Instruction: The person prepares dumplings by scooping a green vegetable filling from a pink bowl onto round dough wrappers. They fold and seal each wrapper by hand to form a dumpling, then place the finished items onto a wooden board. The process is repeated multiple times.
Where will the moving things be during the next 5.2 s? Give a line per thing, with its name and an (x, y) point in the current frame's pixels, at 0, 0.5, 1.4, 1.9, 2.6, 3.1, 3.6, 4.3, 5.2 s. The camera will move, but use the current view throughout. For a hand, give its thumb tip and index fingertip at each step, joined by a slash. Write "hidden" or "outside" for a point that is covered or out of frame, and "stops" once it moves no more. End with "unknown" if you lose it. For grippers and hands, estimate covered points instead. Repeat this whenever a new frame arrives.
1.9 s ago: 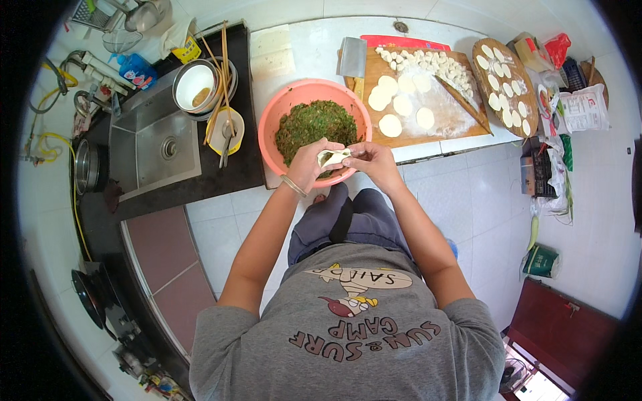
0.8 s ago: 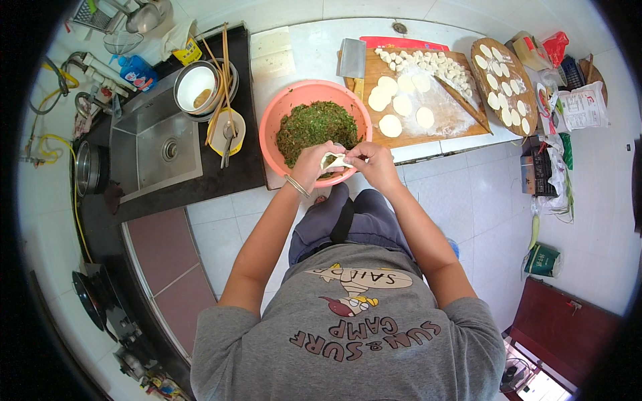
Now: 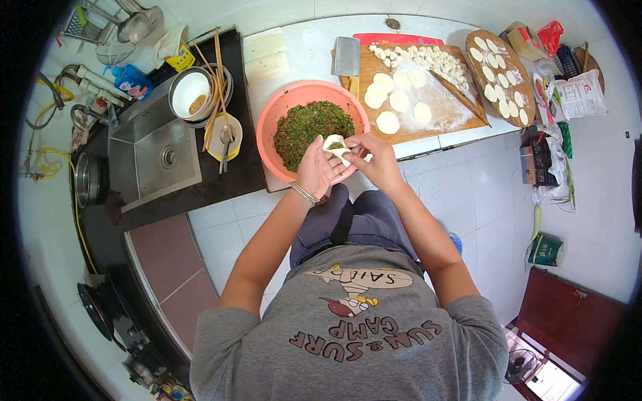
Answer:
filled white dumpling: (336, 148) (349, 144) (355, 151) (357, 156) (358, 159) (359, 159) (355, 148) (354, 144) (349, 142)
left hand: (320, 135)/(344, 138) (337, 133)/(353, 133) (341, 135)/(357, 137) (342, 133)/(363, 141) (339, 136)/(360, 144) (336, 133)/(361, 142) (329, 130)/(358, 134) (325, 130)/(353, 128) (322, 133)/(349, 127)
right hand: (348, 157)/(349, 145) (356, 145)/(359, 142) (356, 145)/(359, 139) (355, 148)/(355, 142) (355, 148)/(356, 145) (357, 147)/(352, 143) (364, 131)/(362, 123) (365, 133)/(364, 127) (358, 133)/(363, 132)

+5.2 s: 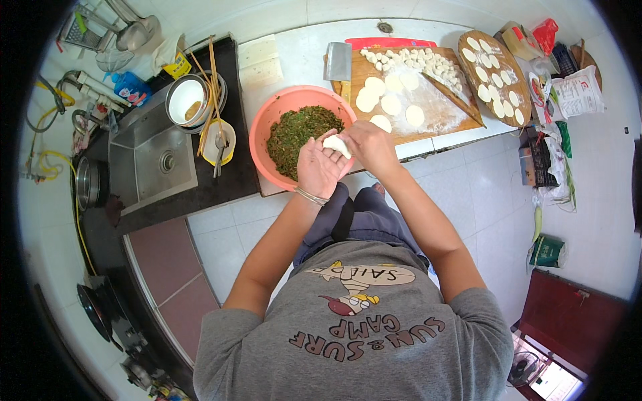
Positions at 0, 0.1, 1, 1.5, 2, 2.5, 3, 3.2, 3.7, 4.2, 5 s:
left hand: (310, 137)/(337, 130) (306, 136)/(333, 127) (307, 135)/(335, 125) (320, 135)/(345, 129) (303, 133)/(334, 124) (309, 132)/(339, 122) (312, 136)/(337, 123) (309, 135)/(335, 122) (316, 133)/(339, 124) (318, 130)/(341, 123) (324, 132)/(346, 127)
right hand: (345, 136)/(351, 135) (351, 130)/(356, 129) (348, 140)/(355, 143) (343, 141)/(339, 133) (357, 134)/(353, 124) (358, 147)/(357, 142) (353, 146)/(357, 138) (357, 142)/(360, 134) (357, 142)/(358, 135) (363, 136)/(358, 131) (362, 137)/(358, 132)

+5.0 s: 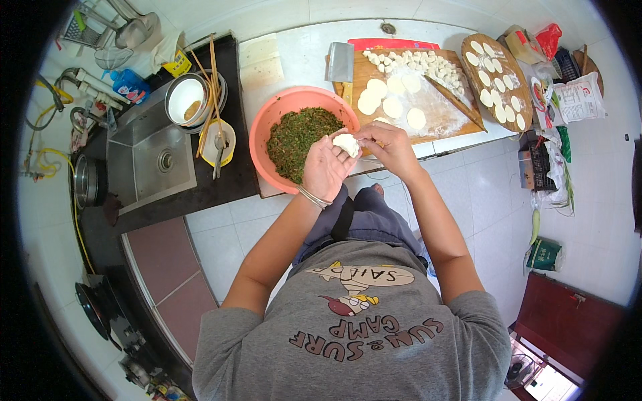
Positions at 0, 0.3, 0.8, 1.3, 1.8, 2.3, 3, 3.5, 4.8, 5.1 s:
filled white dumpling: (347, 143) (347, 144) (348, 148) (351, 152) (354, 156) (353, 159) (354, 161) (353, 166) (360, 156) (403, 146)
left hand: (325, 136)/(347, 131) (330, 139)/(347, 131) (330, 138)/(348, 132) (338, 141)/(353, 136) (343, 143)/(357, 140) (342, 142)/(361, 143) (343, 142)/(365, 149) (346, 146)/(366, 154) (342, 135)/(370, 141) (380, 130)/(407, 137)
right hand: (363, 142)/(360, 137) (358, 143)/(361, 136) (364, 144)/(360, 139) (366, 144)/(363, 138) (364, 151)/(363, 144) (366, 151)/(361, 146) (367, 150)/(363, 147) (363, 154)/(358, 148) (377, 139)/(374, 128) (397, 151)/(406, 142)

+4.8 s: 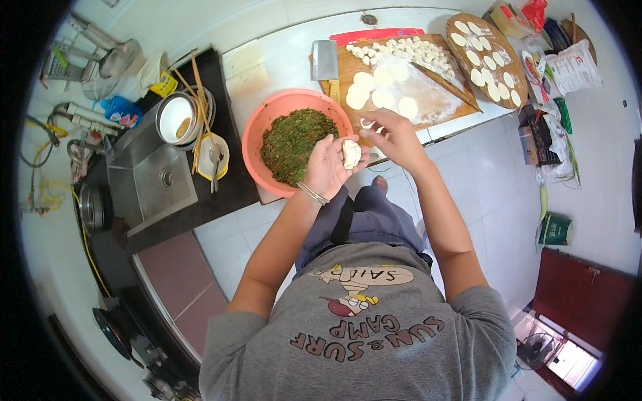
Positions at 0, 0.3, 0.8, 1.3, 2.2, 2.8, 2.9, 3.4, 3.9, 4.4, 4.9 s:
filled white dumpling: (351, 153) (394, 138) (483, 113) (524, 93) stops
round dough wrapper: (371, 124) (371, 124) (371, 124) (371, 124) (371, 124) (371, 124) (371, 123) (367, 121) (309, 163) (279, 185) (276, 183)
metal spoon: (325, 160) (325, 160) (325, 160) (325, 160) (325, 160) (325, 160) (325, 160) (325, 160) (344, 155) (336, 155) (331, 179)
left hand: (330, 134)/(360, 137) (368, 125)/(397, 127) (472, 99)/(482, 108) (496, 93)/(497, 102) (436, 125)/(435, 126) (358, 141)/(360, 138) (345, 148)/(348, 145) (340, 138)/(348, 139) (292, 159)/(301, 151) (269, 172)/(283, 167) (266, 171)/(281, 166)
right hand: (365, 134)/(362, 124) (389, 144)/(397, 133) (481, 117)/(483, 109) (524, 97)/(524, 91) (482, 101)/(483, 94) (375, 123)/(379, 118) (377, 124)/(380, 120) (361, 122)/(363, 116) (365, 149)/(368, 140) (331, 157)/(331, 154) (330, 184)/(327, 179)

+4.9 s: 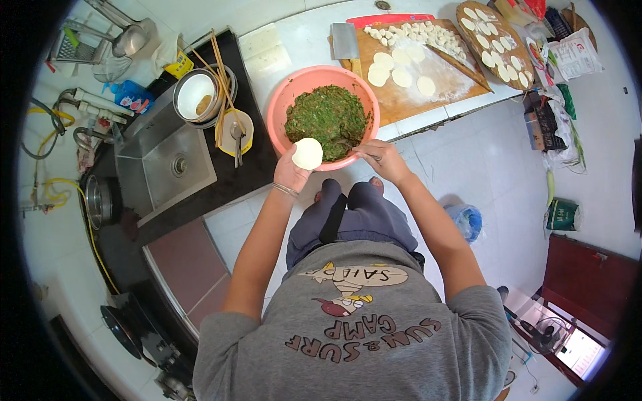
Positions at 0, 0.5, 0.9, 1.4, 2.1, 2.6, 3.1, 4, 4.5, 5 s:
round dough wrapper: (307, 153) (304, 149) (322, 142) (337, 132) (310, 139) (305, 145) (302, 142) (329, 134) stops
metal spoon: (359, 151) (363, 139) (367, 122) (372, 134) (372, 130) (355, 155) (355, 144) (364, 131) (368, 129) (370, 130)
left hand: (292, 145)/(307, 140) (290, 141)/(303, 137) (299, 128)/(324, 127) (312, 115)/(342, 118) (290, 127)/(308, 121) (287, 134)/(300, 125) (284, 132)/(298, 124) (305, 118)/(334, 120) stops
right hand: (360, 154)/(358, 150) (365, 132)/(361, 139) (389, 116)/(381, 119) (391, 133)/(383, 132) (387, 127)/(381, 129) (360, 157)/(358, 154) (360, 135)/(357, 141) (383, 128)/(376, 128) (388, 125)/(379, 125) (391, 127)/(383, 127)

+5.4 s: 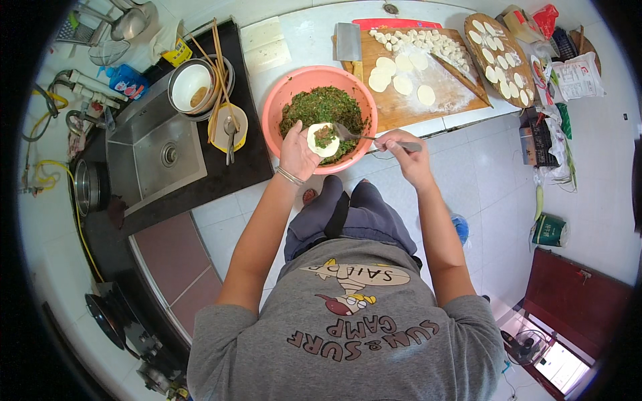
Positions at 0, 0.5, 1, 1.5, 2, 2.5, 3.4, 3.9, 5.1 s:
round dough wrapper: (323, 139) (310, 139) (287, 144) (291, 143) (295, 144) (292, 143) (316, 137) stops
metal spoon: (374, 138) (380, 133) (351, 163) (354, 149) (346, 158) (355, 146) (377, 135) (363, 142) (366, 138)
left hand: (300, 121)/(325, 120) (295, 129)/(310, 124) (271, 138)/(286, 131) (275, 134)/(290, 129) (279, 134)/(294, 129) (278, 134)/(292, 129) (296, 120)/(320, 118) (305, 122)/(323, 120) (298, 122)/(321, 119)
right hand: (389, 141)/(381, 143) (395, 134)/(385, 135) (354, 167)/(351, 162) (363, 140)/(357, 146) (350, 159)/(347, 158) (364, 138)/(357, 145) (403, 132)/(392, 132) (378, 149)/(368, 145) (380, 136)/(374, 135)

